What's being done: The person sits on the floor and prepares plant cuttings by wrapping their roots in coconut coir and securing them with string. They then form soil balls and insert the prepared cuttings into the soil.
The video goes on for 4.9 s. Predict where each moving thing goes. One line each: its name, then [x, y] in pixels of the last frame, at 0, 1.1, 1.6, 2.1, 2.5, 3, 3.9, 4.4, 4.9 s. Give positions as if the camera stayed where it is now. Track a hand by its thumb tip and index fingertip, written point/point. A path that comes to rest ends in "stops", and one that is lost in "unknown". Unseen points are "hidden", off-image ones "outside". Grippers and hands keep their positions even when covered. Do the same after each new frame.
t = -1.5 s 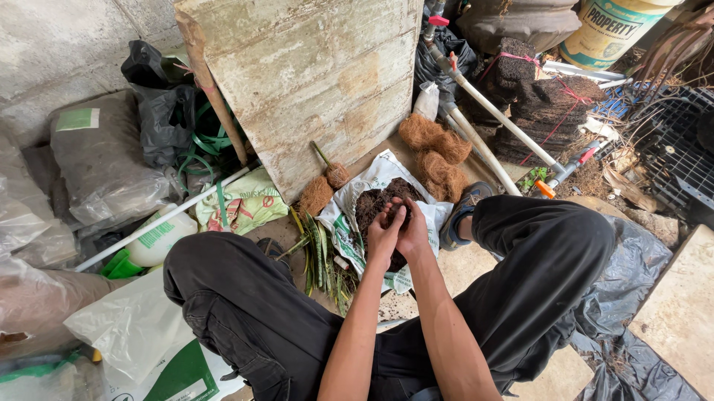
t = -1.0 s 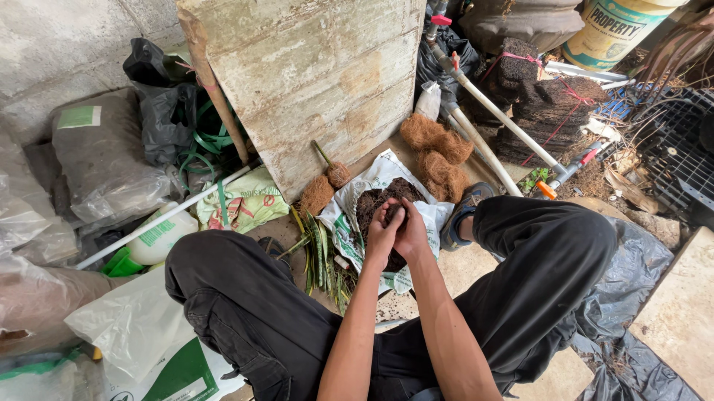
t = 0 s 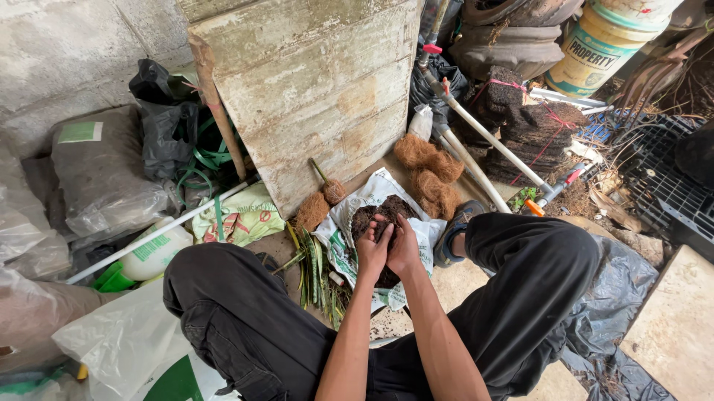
dark soil ball: [386, 233] [402, 226] [390, 229] [388, 229] [386, 231] [382, 230] [383, 243] stops
left hand: [392, 227]/[387, 231] [395, 236]/[379, 224] [395, 233]/[389, 229] [392, 236]/[387, 234] [386, 229]/[382, 236] [387, 225]/[381, 232] [375, 226]/[378, 228] [388, 231]/[385, 225] [395, 240]/[386, 239]
right hand: [400, 215]/[377, 218] [417, 215]/[399, 207] [405, 215]/[387, 213] [402, 216]/[383, 214] [400, 214]/[379, 212] [394, 214]/[374, 211] [386, 223]/[371, 229] [395, 221]/[383, 227] [392, 222]/[386, 231]

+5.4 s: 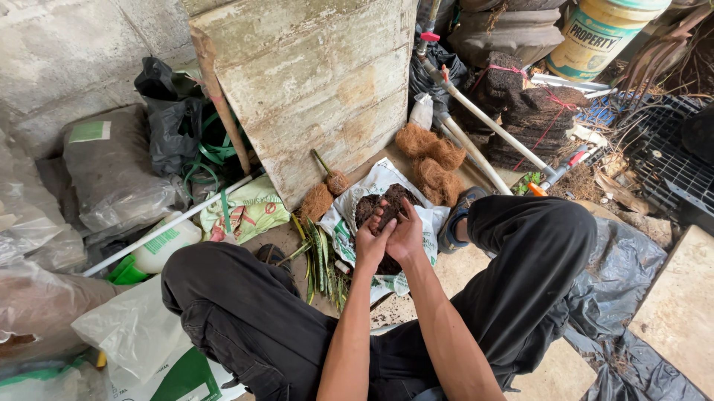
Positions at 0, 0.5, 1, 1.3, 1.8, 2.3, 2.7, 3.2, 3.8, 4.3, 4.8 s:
dark soil ball: [389, 216] [386, 218] [384, 222] [386, 224] [385, 223] [385, 220] [386, 220] [378, 222] [393, 226] [384, 242] [375, 257]
left hand: [394, 222]/[389, 221] [387, 212]/[384, 214] [385, 217]/[385, 220] [375, 215]/[382, 215] [381, 214]/[379, 225] [385, 219]/[384, 226] [388, 220]/[386, 225] [391, 220]/[386, 222] [377, 216]/[380, 215] [358, 232]/[365, 243] [350, 260]/[344, 260]
right hand: [406, 199]/[384, 204] [401, 200]/[380, 205] [394, 204]/[371, 206] [398, 204]/[378, 207] [393, 203]/[371, 208] [396, 203]/[371, 205] [399, 204]/[372, 204] [394, 204]/[366, 208] [407, 211]/[389, 210] [390, 225]/[384, 229] [378, 240]/[372, 244]

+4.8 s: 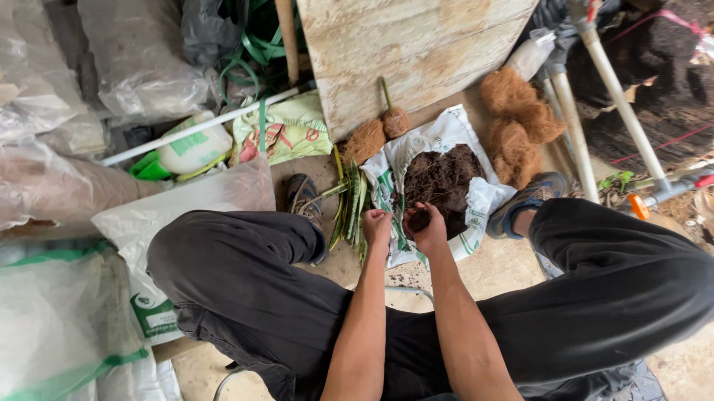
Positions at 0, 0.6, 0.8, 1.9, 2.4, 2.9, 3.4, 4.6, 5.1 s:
dark soil ball: [418, 221] [390, 224] [387, 226] [392, 220] [401, 205] [410, 219] [414, 207] [425, 203] [443, 203]
snake plant leaf cutting: hidden hidden hidden [350, 196] [350, 178] [355, 188] [355, 182] [397, 185] [396, 189]
left hand: [389, 214]/[382, 211] [360, 239]/[341, 226] [362, 236]/[350, 227] [370, 223]/[370, 209] [388, 204]/[386, 195] [399, 214]/[386, 201] [399, 194]/[399, 190] [434, 217]/[433, 205] [438, 208]/[434, 199]
right hand: [427, 204]/[419, 206] [394, 208]/[388, 211] [392, 210]/[384, 212] [404, 202]/[387, 206] [413, 186]/[399, 190] [411, 196]/[403, 194] [418, 186]/[418, 186] [441, 182]/[433, 192] [459, 188]/[434, 184]

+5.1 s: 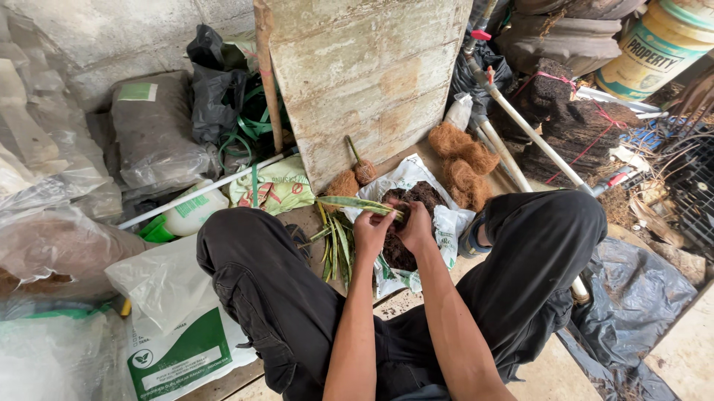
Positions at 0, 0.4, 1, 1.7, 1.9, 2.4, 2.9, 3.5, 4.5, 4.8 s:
dark soil ball: [402, 215] [410, 214] [415, 221] [417, 223] [415, 223] [407, 213] [402, 210] [406, 213] [410, 224] [407, 225]
snake plant leaf cutting: [360, 204] [365, 214] [366, 211] [379, 210] [376, 209] [362, 214] [356, 206] [358, 217] stops
left hand: [394, 213]/[391, 208] [403, 214]/[398, 214] [406, 217]/[401, 214] [414, 223]/[409, 221] [414, 223]/[407, 222] [399, 211]/[396, 214] [394, 208]/[391, 214] [398, 208]/[397, 207] [400, 218]/[400, 214] [403, 221]/[402, 217]
right hand: [411, 201]/[392, 201] [416, 193]/[404, 204] [418, 202]/[399, 208] [429, 201]/[413, 217] [424, 200]/[411, 217] [413, 194]/[403, 205] [411, 193]/[396, 199] [418, 188]/[405, 208] [412, 202]/[405, 213] [410, 206]/[405, 217]

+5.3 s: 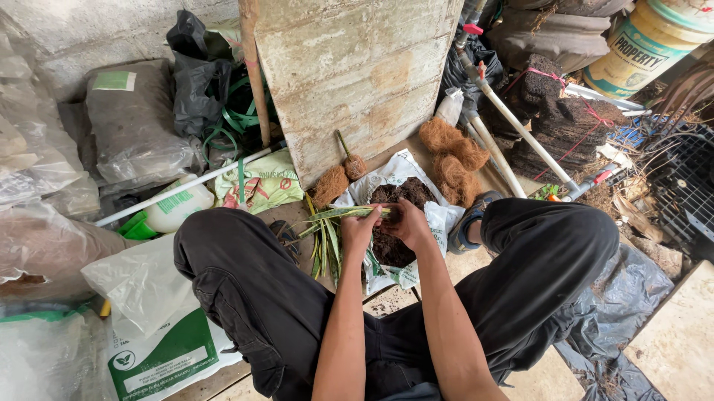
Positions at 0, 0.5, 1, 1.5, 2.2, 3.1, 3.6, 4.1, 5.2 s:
dark soil ball: [392, 216] [393, 214] [392, 213] [381, 219] [374, 227] [377, 233] [378, 234] [376, 231] [376, 228]
snake plant leaf cutting: [347, 212] [349, 209] [344, 206] [370, 177] [358, 187] [363, 198] [366, 197] [363, 192] [355, 188]
handful of loose dark soil: hidden hidden hidden hidden hidden hidden [397, 252] [400, 237] [415, 216]
left hand: [380, 209]/[380, 206] [386, 208]/[386, 206] [378, 205]/[378, 207] [386, 206]/[387, 201] [383, 218]/[379, 212] [386, 225]/[385, 224] stops
right hand: [401, 199]/[386, 206] [400, 194]/[391, 212] [401, 197]/[387, 202] [392, 206]/[387, 212] [400, 246]/[405, 240] [385, 249]/[415, 241] [395, 242]/[401, 242] [409, 226]/[399, 225] [425, 205]/[419, 200]

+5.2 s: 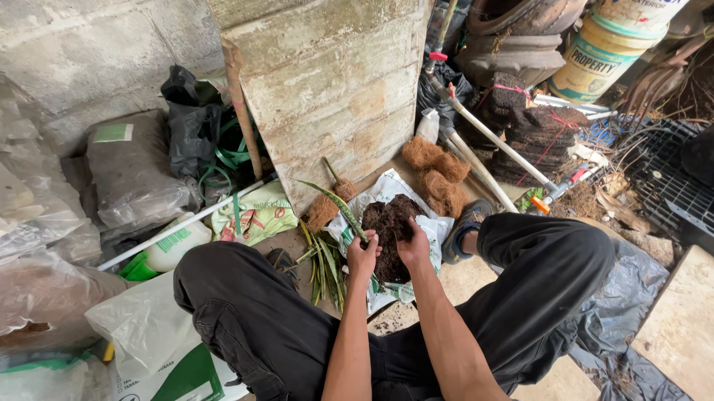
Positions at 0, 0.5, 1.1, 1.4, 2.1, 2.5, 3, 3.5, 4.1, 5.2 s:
dark soil ball: [366, 244] [368, 246] [371, 245] [371, 245] [371, 246] [372, 242] [385, 234] stops
snake plant leaf cutting: [343, 207] [349, 207] [351, 205] [351, 205] [355, 205] [352, 202] [407, 192] [420, 192] [425, 187] [424, 180]
handful of loose dark soil: [403, 229] [397, 234] [394, 237] [396, 233] [393, 239] [399, 229] [384, 231] [385, 225] [384, 228] hidden
left hand: [375, 237]/[375, 234] [379, 238]/[379, 235] [380, 237]/[380, 234] [380, 237]/[381, 235] [381, 242]/[381, 240] [380, 237]/[379, 232] [394, 236]/[381, 219] [391, 229]/[381, 226] [399, 232]/[378, 218] [404, 232]/[389, 217]
right hand: [411, 217]/[405, 213] [400, 221]/[398, 221] [392, 230]/[393, 222] [401, 221]/[396, 220] [391, 228]/[396, 222] [418, 215]/[399, 213] [403, 213]/[391, 210] [416, 210]/[386, 216] [397, 211]/[393, 216] [393, 208]/[398, 223]

